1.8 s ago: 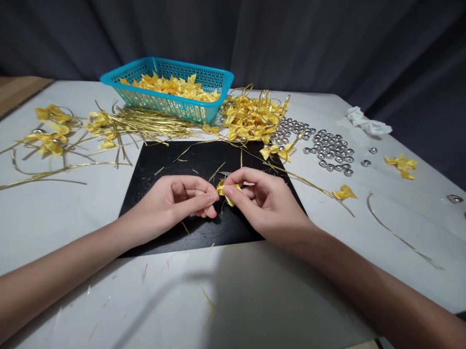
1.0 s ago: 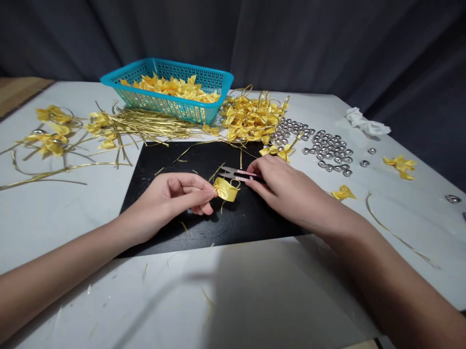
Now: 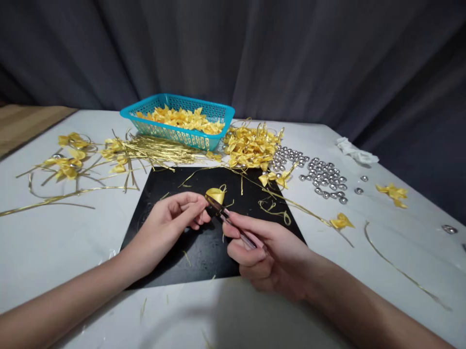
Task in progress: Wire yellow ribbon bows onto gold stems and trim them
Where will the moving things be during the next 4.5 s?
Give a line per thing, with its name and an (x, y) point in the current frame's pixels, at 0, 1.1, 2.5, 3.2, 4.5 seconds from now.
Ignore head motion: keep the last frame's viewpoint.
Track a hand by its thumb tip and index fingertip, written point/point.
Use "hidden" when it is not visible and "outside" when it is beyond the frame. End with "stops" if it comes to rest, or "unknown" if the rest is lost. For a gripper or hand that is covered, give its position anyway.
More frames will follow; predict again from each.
small pink-handled thread snips: (232, 223) (230, 222) (233, 225) (232, 227) (230, 213)
left hand: (212, 200)/(210, 211) (218, 208)/(213, 223) (216, 217)/(214, 230) (216, 219)/(214, 228) (214, 217)/(206, 228)
right hand: (226, 214)/(241, 236) (227, 206)/(233, 236) (222, 206)/(233, 238) (221, 208)/(233, 238) (223, 204)/(243, 232)

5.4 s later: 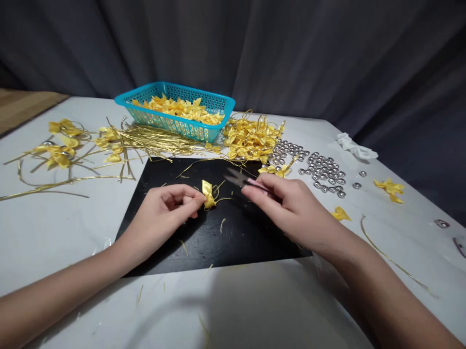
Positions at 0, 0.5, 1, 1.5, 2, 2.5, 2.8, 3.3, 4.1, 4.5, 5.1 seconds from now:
yellow ribbon bow with gold wire: (208, 196) (209, 193) (211, 200) (208, 206) (208, 206) (207, 207) (203, 207) (206, 198) (194, 206) (189, 205) (188, 216)
small pink-handled thread snips: (249, 182) (235, 204) (233, 208) (230, 213) (229, 212) (229, 213) (225, 210) (223, 206) (219, 215) (221, 209) (221, 210)
left hand: (209, 199)/(205, 205) (209, 200)/(204, 208) (210, 202)/(202, 215) (204, 203)/(199, 213) (206, 203)/(198, 214) (203, 201)/(200, 213) (199, 196)/(196, 208) (200, 186)/(200, 194) (197, 184)/(195, 195) (199, 183)/(196, 192) (203, 184)/(199, 191)
right hand: (242, 187)/(267, 204) (230, 212)/(250, 221) (230, 216)/(251, 223) (228, 220)/(251, 227) (227, 218)/(249, 228) (228, 218)/(247, 232) (224, 213)/(249, 234) (221, 208)/(241, 230) (214, 221)/(236, 236) (217, 209)/(244, 228) (213, 207)/(243, 229)

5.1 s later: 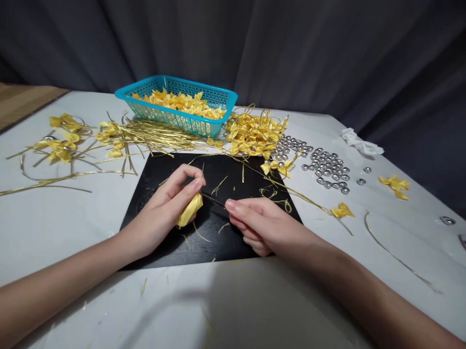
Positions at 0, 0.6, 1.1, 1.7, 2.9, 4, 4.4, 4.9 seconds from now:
yellow ribbon bow with gold wire: (190, 210) (194, 217) (191, 209) (195, 212) (198, 220) (216, 222) (220, 202) (207, 210)
small pink-handled thread snips: (224, 205) (223, 208) (223, 209) (222, 213) (219, 216) (226, 214) (230, 211) (232, 209)
left hand: (206, 179)/(201, 186) (207, 181)/(201, 188) (204, 180)/(201, 187) (210, 183)/(205, 191) (217, 192)/(214, 202) (217, 192)/(213, 207) (214, 188)/(214, 201) (212, 187)/(210, 196)
right hand: (216, 201)/(246, 223) (217, 202)/(247, 227) (219, 202)/(247, 225) (216, 210)/(247, 230) (214, 218)/(240, 236) (224, 216)/(250, 237) (226, 212)/(255, 231) (227, 211)/(255, 230)

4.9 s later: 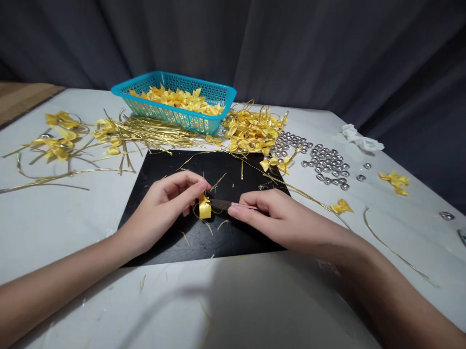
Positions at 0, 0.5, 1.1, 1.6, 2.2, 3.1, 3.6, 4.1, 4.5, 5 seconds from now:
yellow ribbon bow with gold wire: (205, 207) (199, 206) (207, 182) (218, 180) (220, 182) (223, 181) (222, 180) (220, 183) stops
small pink-handled thread snips: (231, 206) (230, 204) (234, 198) (241, 199) (237, 197) (234, 197) (234, 197) (234, 198) stops
left hand: (210, 184)/(209, 192) (211, 189)/(210, 196) (215, 199)/(216, 190) (214, 203)/(217, 181) (214, 206)/(219, 182) (216, 212)/(220, 183) (217, 205)/(220, 179) (215, 199)/(218, 186) (214, 201)/(215, 187) (216, 204)/(217, 185)
right hand: (225, 207)/(254, 226) (224, 206)/(250, 224) (229, 201)/(253, 220) (235, 197)/(274, 210) (231, 195)/(268, 211) (230, 188)/(250, 211) (230, 189)/(251, 211) (230, 189)/(254, 212) (229, 193)/(255, 215) (228, 192)/(251, 216)

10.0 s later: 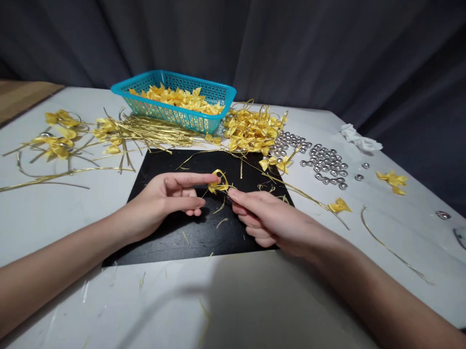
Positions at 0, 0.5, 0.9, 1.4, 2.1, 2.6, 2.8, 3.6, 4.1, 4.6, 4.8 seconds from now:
yellow ribbon bow with gold wire: (218, 181) (220, 184) (221, 184) (221, 182) (219, 192) (224, 194) (225, 196) (223, 191) stops
small pink-handled thread snips: (231, 197) (228, 198) (233, 194) (236, 194) (253, 180) stops
left hand: (209, 203)/(219, 178) (211, 207)/(221, 183) (213, 211)/(222, 186) (212, 207)/(221, 183) (217, 202)/(214, 153) (224, 201)/(220, 176) (224, 194)/(220, 201) (228, 203)/(222, 207) (223, 205)/(220, 209) stops
right hand: (223, 189)/(244, 211) (223, 189)/(239, 213) (224, 188)/(243, 210) (223, 193)/(241, 214) (218, 204)/(230, 204) (229, 192)/(222, 194) (229, 192)/(225, 195) (230, 195)/(224, 197) (229, 197)/(226, 199) stops

